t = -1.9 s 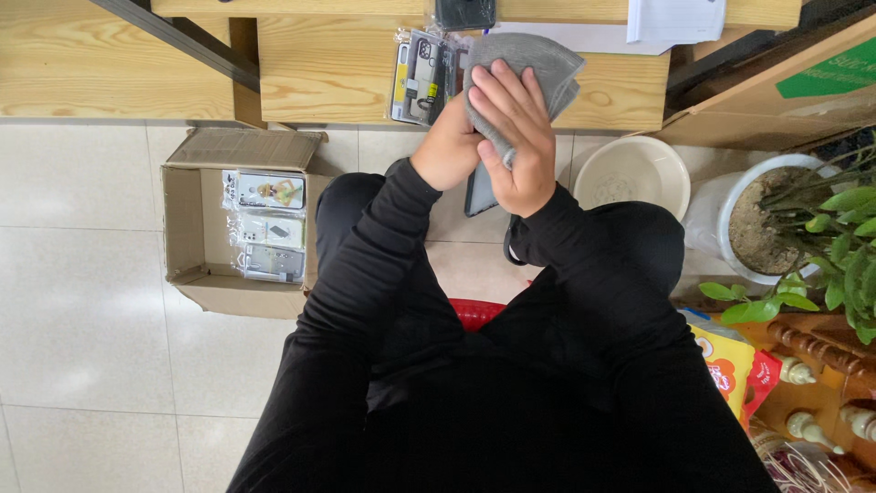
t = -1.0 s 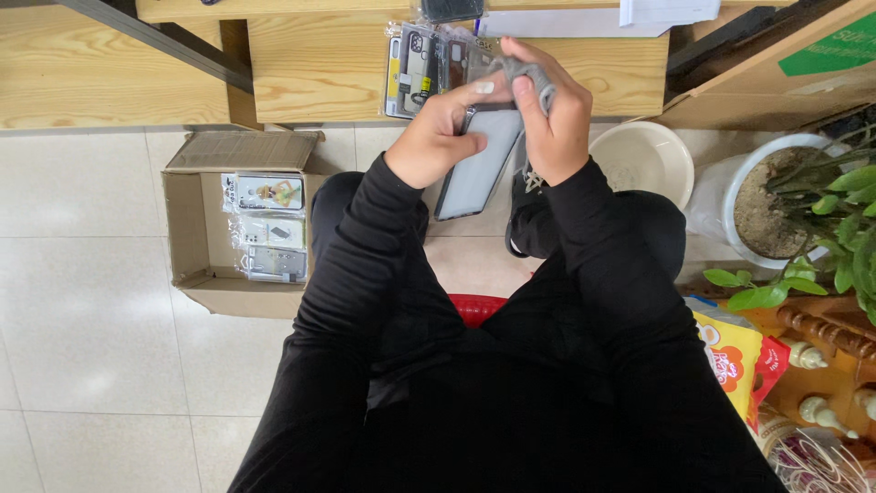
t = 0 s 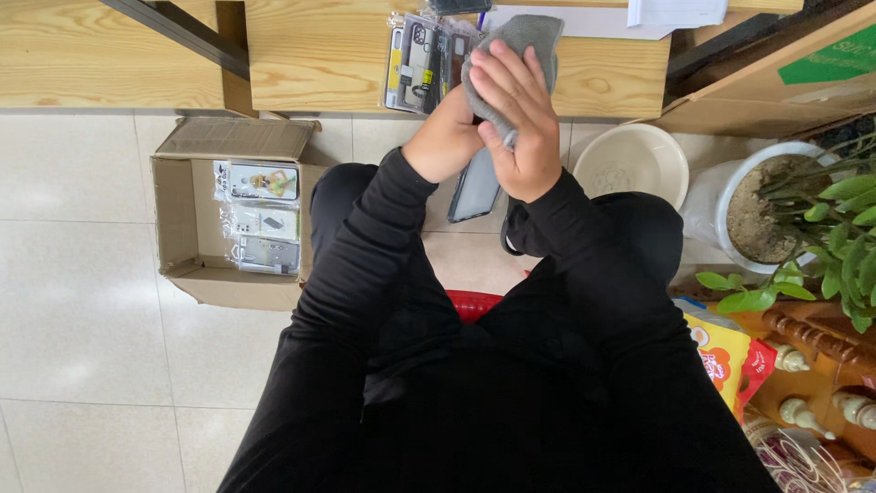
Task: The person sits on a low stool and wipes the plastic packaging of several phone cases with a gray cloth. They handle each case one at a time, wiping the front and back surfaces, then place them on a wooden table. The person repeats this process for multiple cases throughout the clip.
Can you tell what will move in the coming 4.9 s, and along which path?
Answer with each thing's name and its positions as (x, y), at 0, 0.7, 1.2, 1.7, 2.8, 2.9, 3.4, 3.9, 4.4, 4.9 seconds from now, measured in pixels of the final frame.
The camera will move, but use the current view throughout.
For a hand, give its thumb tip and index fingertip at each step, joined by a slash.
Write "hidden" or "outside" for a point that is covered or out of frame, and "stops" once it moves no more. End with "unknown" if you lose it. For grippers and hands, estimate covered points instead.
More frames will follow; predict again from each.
gray cloth: (516, 62) (553, 67) (511, 52) (528, 63) (522, 63) (526, 78) (564, 70) (570, 61) (508, 50) (550, 47)
black phone case in plastic sleeve: (478, 171) (475, 123) (477, 158) (483, 148) (489, 148) (493, 153) (480, 127) (465, 107) (476, 110) (485, 112)
left hand: (514, 118)/(527, 65) (465, 103)/(469, 3) (496, 114)/(521, 72) (495, 124)/(503, 46) (494, 131)/(519, 63) (498, 140)/(514, 64) (467, 118)/(483, 23) (413, 31)/(457, 5) (459, 75)/(489, 47) (428, 45)/(476, 20)
right hand: (486, 125)/(474, 78) (575, 62)/(562, 39) (502, 101)/(488, 51) (549, 52)/(544, 17) (511, 96)/(509, 52) (531, 77)/(534, 32) (620, 39)/(578, 30) (609, 50)/(585, 35) (492, 97)/(501, 48) (545, 82)/(542, 38)

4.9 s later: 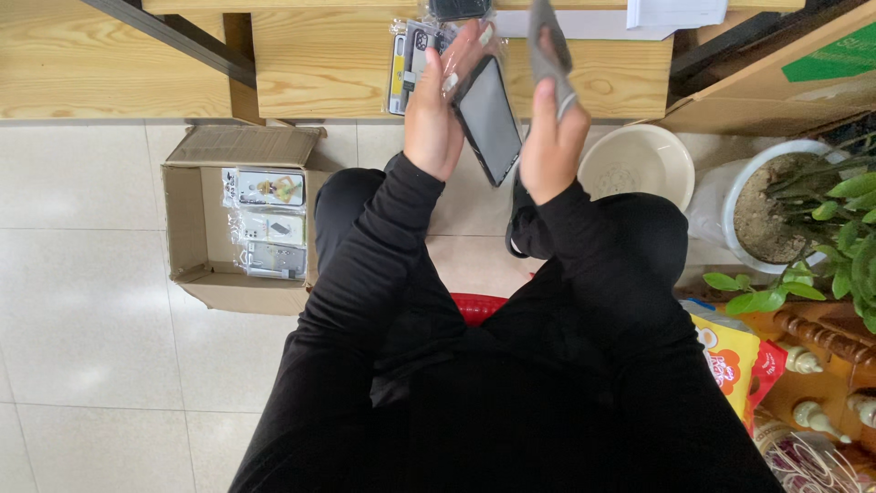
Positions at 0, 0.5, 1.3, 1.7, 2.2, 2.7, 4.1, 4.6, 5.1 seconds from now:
gray cloth: (550, 55) (507, 69) (492, 65) (512, 92) (552, 93) (557, 42) (544, 57) (478, 82) (445, 124)
black phone case in plastic sleeve: (487, 119) (475, 115) (474, 106) (436, 75) (478, 66) (512, 126) (503, 103) (467, 50) (413, 47)
left hand: (430, 55)/(477, 29) (454, 79)/(479, 39) (408, 58)/(465, 33) (326, 33)/outside (327, 47)/outside (498, 136)/(526, 83) (503, 92)/(506, 40) (432, 58)/(464, 37) (354, 20)/outside
right hand: (546, 89)/(543, 45) (484, 118)/(485, 68) (491, 100)/(497, 47) (508, 96)/(534, 136) (555, 66)/(555, 54) (562, 61)/(564, 23) (521, 103)/(537, 30) (444, 159)/(427, 113) (430, 192)/(413, 162)

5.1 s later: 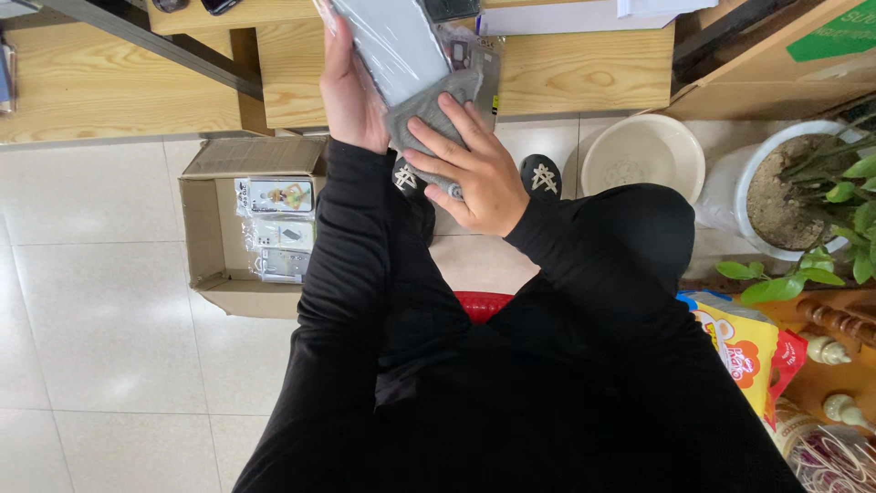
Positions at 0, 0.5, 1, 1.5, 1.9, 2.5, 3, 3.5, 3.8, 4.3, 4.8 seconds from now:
gray cloth: (435, 120) (525, 82) (500, 82) (495, 115) (523, 99) (536, 67) (510, 44) (503, 70) (523, 74) (527, 89) (548, 67)
black phone case in plastic sleeve: (400, 48) (422, 56) (445, 60) (405, 37) (425, 42) (492, 157) (471, 120) (475, 111) (482, 103) (489, 117) (480, 124)
left hand: (340, 25)/outside (408, 47)/(388, 3) (435, 55)/(401, 6) (382, 39)/(352, 5) (403, 49)/(369, 6) (507, 148)/(478, 139) (473, 100)/(477, 42) (475, 110)/(492, 98) (479, 109)/(500, 99) (486, 122)/(497, 120) (463, 84)/(479, 60)
right hand: (424, 189)/(405, 159) (567, 59)/(561, 59) (496, 102)/(495, 65) (524, 74)/(509, 69) (514, 81)/(519, 80) (528, 78)/(532, 79) (491, 103)/(489, 72) (475, 110)/(466, 87) (493, 88)/(486, 64) (505, 85)/(497, 61) (568, 44)/(586, 87)

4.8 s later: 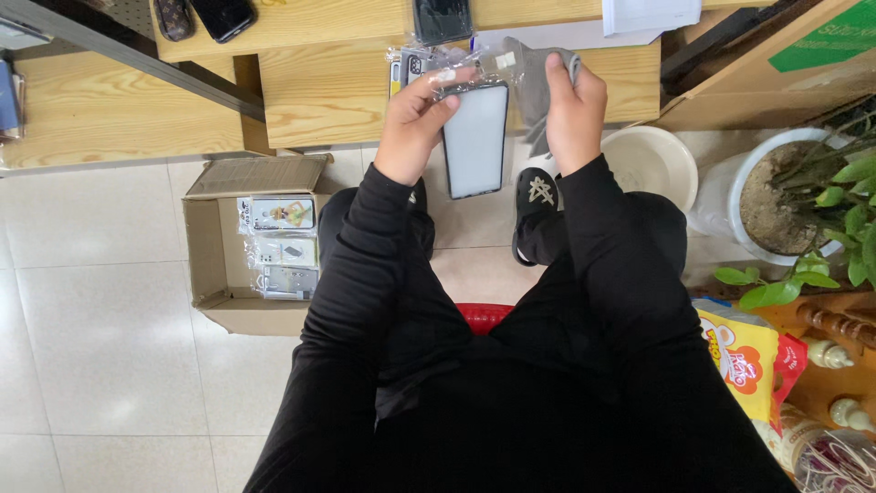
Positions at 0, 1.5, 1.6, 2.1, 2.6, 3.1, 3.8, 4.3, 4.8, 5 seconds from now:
gray cloth: (539, 85) (454, 95) (444, 111) (448, 206) (439, 203) (477, 160) (465, 196) (472, 156) (485, 159) (490, 165)
black phone case in plastic sleeve: (475, 140) (442, 61) (429, 61) (405, 38) hidden hidden hidden hidden hidden hidden
translucent gray phone case in plastic sleeve: (474, 97) (474, 97) (474, 97) (474, 97) (474, 97) (474, 97) (474, 97) (474, 97) (479, 109) (481, 119)
left hand: (458, 103)/(472, 81) (396, 68)/(448, 58) (388, 65)/(449, 43) outside unknown
right hand: (557, 63)/(576, 102) (423, 178)/(409, 140) (417, 189)/(403, 153) (438, 190)/(449, 190) (435, 202)/(460, 211) (469, 153)/(506, 167) (476, 159)/(482, 182) (505, 139)/(473, 139) (523, 155)/(492, 145) (531, 155)/(505, 150)

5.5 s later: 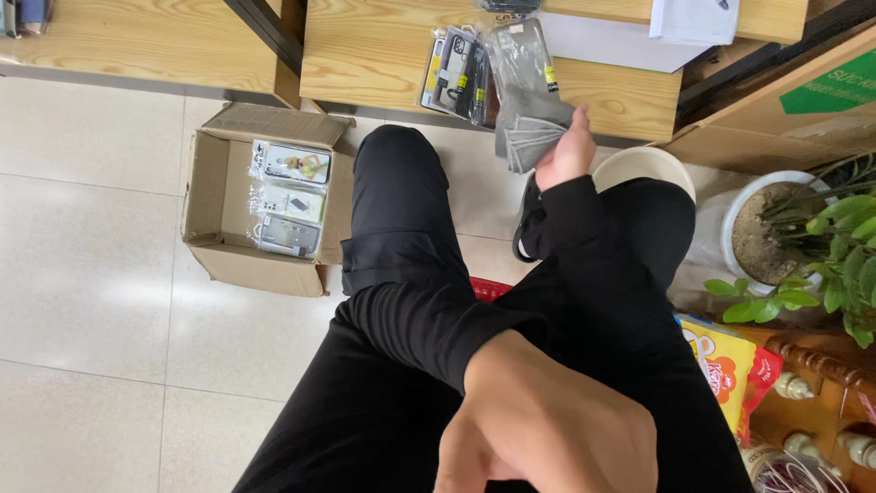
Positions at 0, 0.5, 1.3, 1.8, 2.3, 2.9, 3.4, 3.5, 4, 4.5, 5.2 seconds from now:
gray cloth: (531, 131) (545, 173) (575, 161) (568, 149) (554, 161) (567, 169) (533, 109) (529, 110) (482, 179) (568, 107) (492, 165)
translucent gray phone case in plastic sleeve: (521, 66) (534, 94) (479, 112) (489, 122) (496, 127) (472, 114) (510, 181) (502, 181) (466, 92) (513, 141) (484, 95)
left hand: outside/(549, 482) (468, 127)/(467, 165) (481, 119)/(477, 94) (466, 122)/(474, 113) (486, 122)/(500, 126) (470, 124)/(474, 112) (506, 171)/(528, 135) (489, 169)/(518, 138) (431, 105)/(450, 85) (493, 139)/(497, 111) (455, 117)/(462, 86)
right hand: (586, 115)/(567, 114) (598, 159)/(572, 153) (618, 153)/(591, 138) (596, 140)/(585, 123) (560, 153)/(560, 137) (579, 152)/(581, 152) (500, 159)/(501, 97) (483, 158)/(488, 104) (468, 222)/(449, 193) (559, 161)/(557, 99) (463, 222)/(449, 184)

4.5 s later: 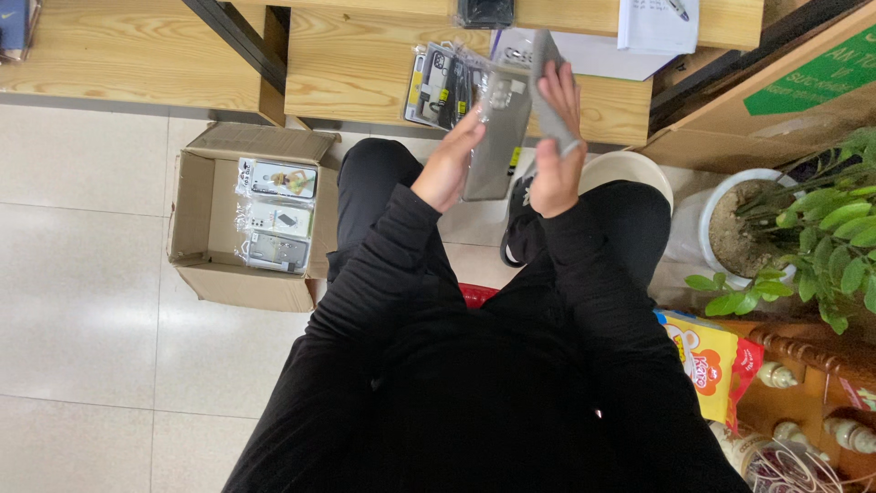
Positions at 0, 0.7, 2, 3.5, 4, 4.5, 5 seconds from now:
gray cloth: (552, 93) (480, 154) (555, 129) (510, 130) (565, 129) (499, 150) (571, 119)
translucent gray phone case in plastic sleeve: (500, 133) (470, 88) (485, 106) (471, 114) (502, 147) (467, 114) (509, 160)
left hand: (481, 130)/(484, 106) (444, 109)/(449, 81) (487, 136)/(493, 120) (482, 131)/(483, 110) (504, 155)/(508, 130) (470, 125)/(471, 101) (510, 170)/(518, 137)
right hand: (545, 145)/(540, 87) (453, 210)/(439, 173) (568, 130)/(558, 107) (503, 165)/(508, 126) (573, 128)/(568, 102) (494, 180)/(488, 145) (579, 128)/(574, 99)

